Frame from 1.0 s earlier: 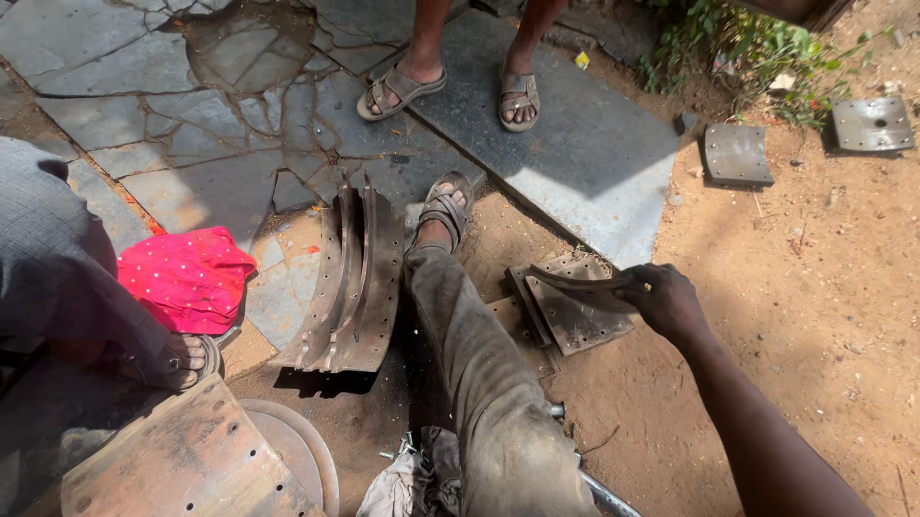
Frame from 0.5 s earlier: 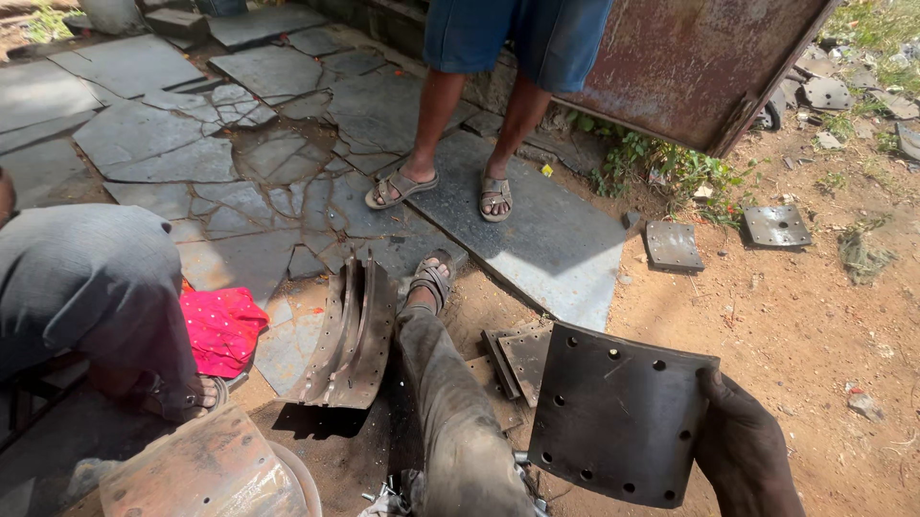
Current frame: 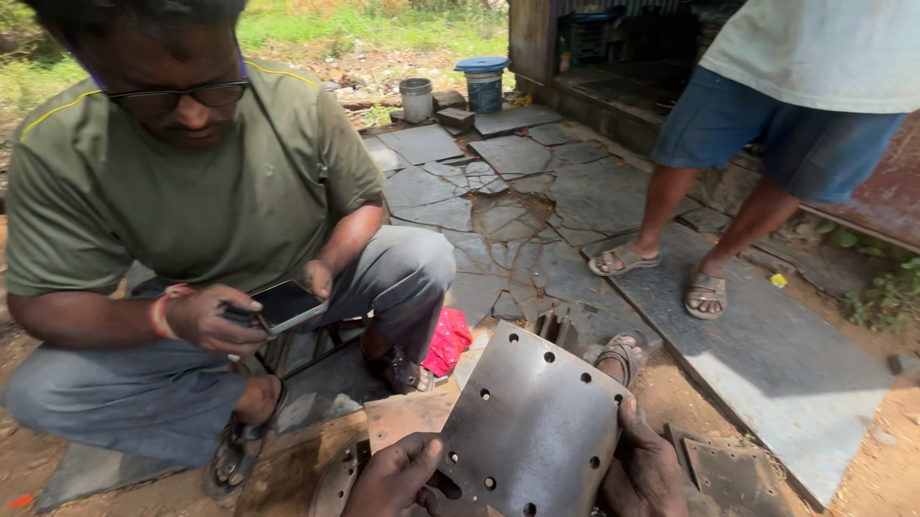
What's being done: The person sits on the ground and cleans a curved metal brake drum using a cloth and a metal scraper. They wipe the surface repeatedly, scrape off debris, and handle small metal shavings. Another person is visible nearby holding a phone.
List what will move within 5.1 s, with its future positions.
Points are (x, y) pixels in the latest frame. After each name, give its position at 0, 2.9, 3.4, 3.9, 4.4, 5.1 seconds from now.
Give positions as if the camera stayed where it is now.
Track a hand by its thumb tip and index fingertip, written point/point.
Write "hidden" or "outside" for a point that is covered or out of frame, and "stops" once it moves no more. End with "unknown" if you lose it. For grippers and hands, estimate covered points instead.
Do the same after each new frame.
rusty curved metal brake shoe: (407, 421) (384, 459) (384, 459) (384, 458) (410, 471) (386, 456)
left hand: (429, 449)/(443, 452) (360, 467)/(356, 459) unknown
right hand: (633, 396)/(603, 386) outside outside outside outside outside

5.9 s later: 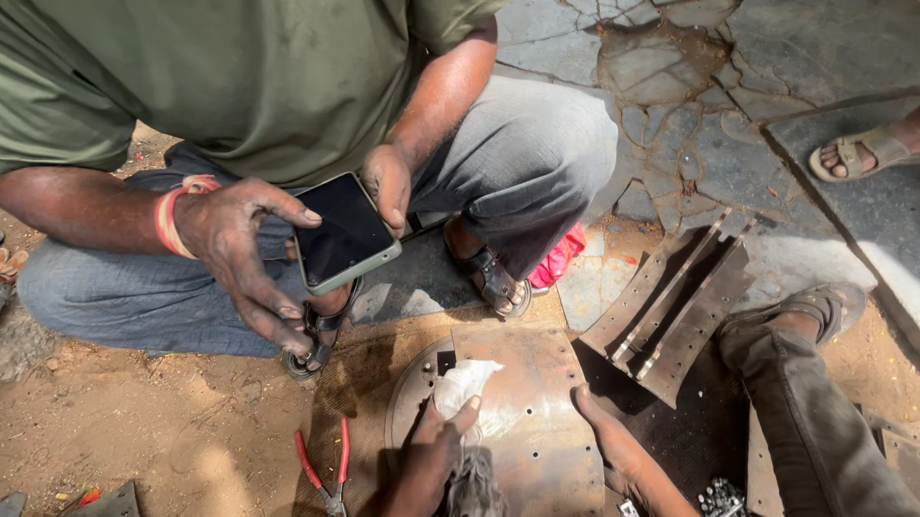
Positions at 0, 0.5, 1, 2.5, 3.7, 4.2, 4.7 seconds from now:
rusty curved metal brake shoe: (529, 416) (488, 462) (595, 484) (619, 480) (632, 451) stops
dirty white cloth rag: (467, 402) (387, 461) (501, 492) (652, 433) (511, 452) stops
flat metal scraper: outside outside outside outside (744, 465) (736, 466) (784, 464)
left hand: (468, 415)/(455, 399) (403, 459)/(406, 445) (489, 507)/(481, 491) (628, 409)/(624, 394) (588, 500)/(580, 465) (598, 497)/(593, 453) (590, 505)/(583, 453)
right hand: (586, 382)/(561, 406) (566, 471)/(535, 475) (666, 474)/(633, 466) outside (741, 465)/(747, 480) (740, 466)/(739, 473) (764, 464)/(770, 470)

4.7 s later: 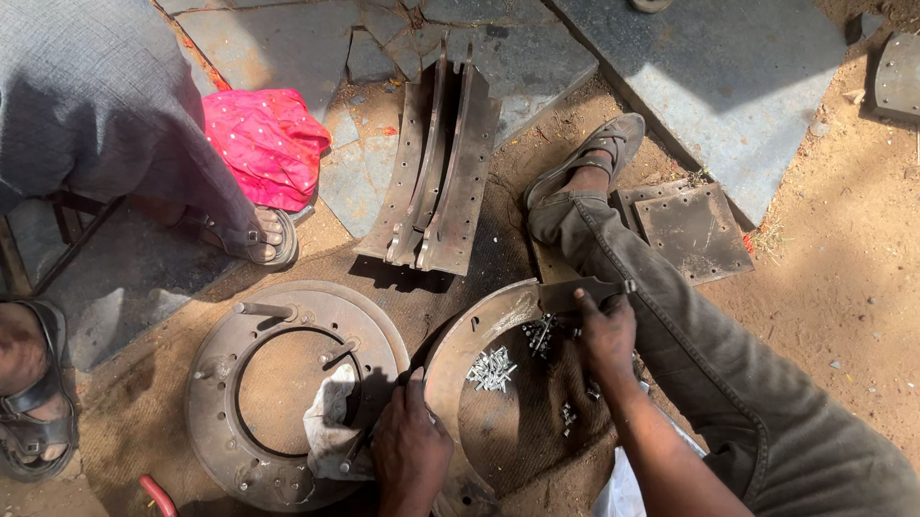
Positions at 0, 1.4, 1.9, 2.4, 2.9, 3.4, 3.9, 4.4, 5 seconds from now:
flat metal scraper: (578, 294) (554, 300) (526, 307) (533, 319) (557, 300) (563, 296) (528, 310) (515, 335) (511, 329)
right hand: (566, 298)/(576, 295) (549, 295)/(555, 294) (524, 306)/(538, 306) (543, 308)/(553, 310) (560, 295)/(571, 288) (560, 295)/(568, 296) (524, 313)/(555, 310) (507, 334)/(524, 336) (503, 335)/(518, 332)

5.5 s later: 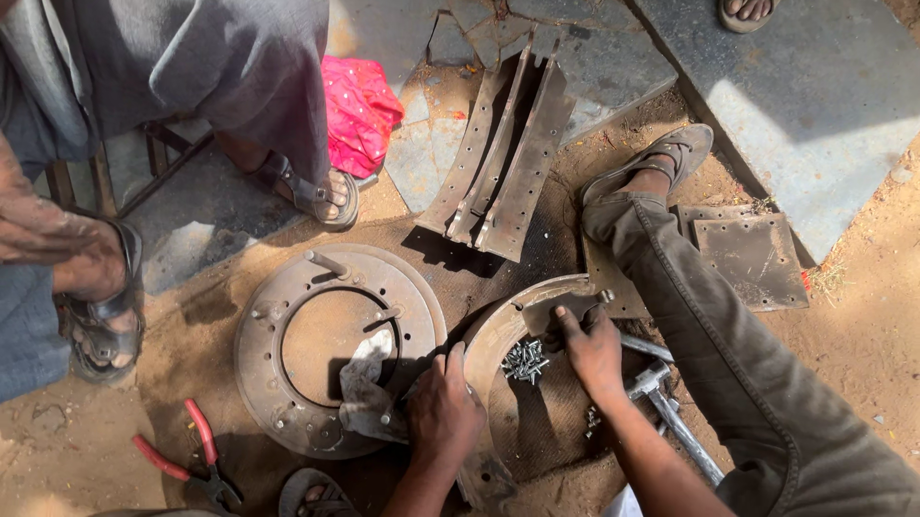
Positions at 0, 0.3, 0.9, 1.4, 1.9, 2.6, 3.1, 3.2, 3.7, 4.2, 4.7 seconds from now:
flat metal scraper: (558, 310) (571, 312) (534, 325) (502, 352) (515, 341) (492, 412) (506, 404) (501, 452) (501, 434) (500, 444) (503, 433)
left hand: (465, 396)/(451, 345) (466, 396)/(453, 350) (465, 386)/(453, 347) (463, 353)/(460, 355) (461, 356)/(458, 356) (461, 351)/(459, 350) (461, 350)/(458, 349) (463, 346)/(459, 345) (465, 349)/(461, 354) stops
right hand: (547, 321)/(570, 315) (563, 322)/(571, 319) (530, 328)/(546, 325) (502, 351)/(524, 341) (502, 367)/(508, 355) (488, 406)/(496, 397) (504, 429)/(509, 424) (504, 439)/(506, 431) (506, 445)/(500, 437) (510, 455)/(512, 449) (511, 453)/(508, 446)

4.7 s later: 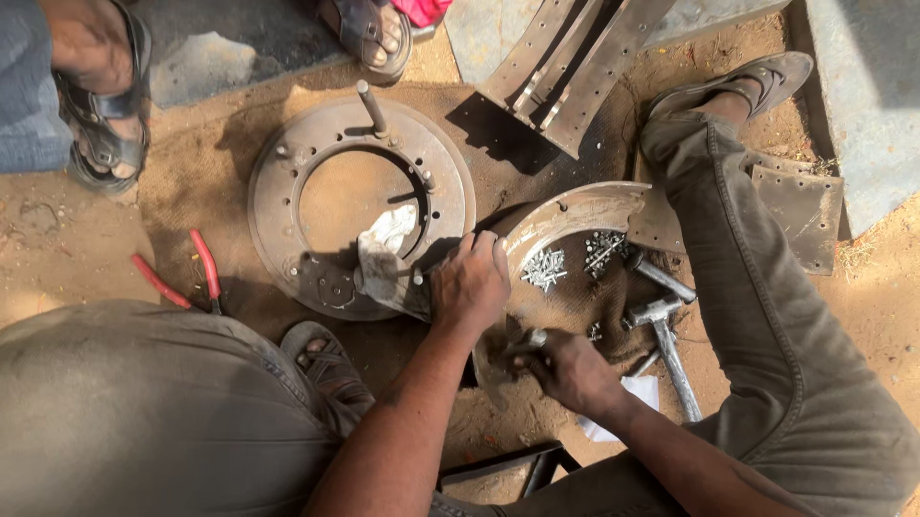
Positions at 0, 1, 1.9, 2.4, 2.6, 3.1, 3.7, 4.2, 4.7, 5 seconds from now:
flat metal scraper: (513, 346) (525, 331) (568, 352) (543, 382) (535, 377) (532, 385) (535, 379) (525, 361) (517, 375) (518, 374)
left hand: (499, 258)/(491, 255) (498, 248)/(491, 256) (497, 243)/(491, 252) (506, 248)/(491, 244) (507, 246)/(493, 245) (514, 246)/(497, 243) (511, 244)/(497, 239) (509, 247)/(495, 237) stops
right hand: (519, 366)/(516, 359) (522, 354)/(517, 348) (581, 377)/(588, 338) (554, 385)/(565, 376) (540, 379)/(555, 372) (539, 388)/(557, 393) (543, 377)/(557, 384) (539, 370)/(553, 368) (526, 383)/(540, 382) (527, 380)/(542, 375)

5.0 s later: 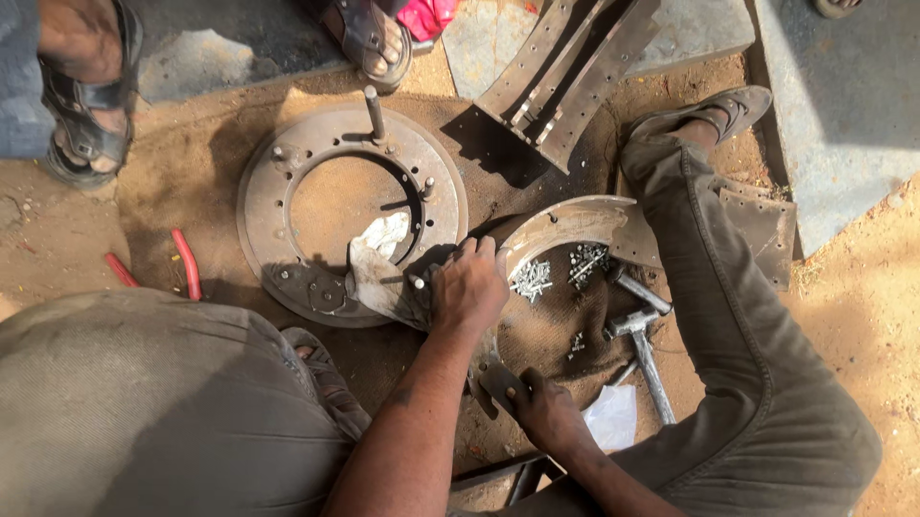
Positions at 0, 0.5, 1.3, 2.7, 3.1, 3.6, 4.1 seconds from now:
flat metal scraper: (502, 386) (507, 390) (494, 368) (504, 400) (497, 407) (481, 354) (486, 388)
right hand: (511, 392)/(524, 388) (510, 399)/(520, 391) (511, 374)/(520, 375) (506, 402)/(515, 399) (506, 407)/(519, 406) (488, 346)/(502, 354) (500, 402)/(488, 373)

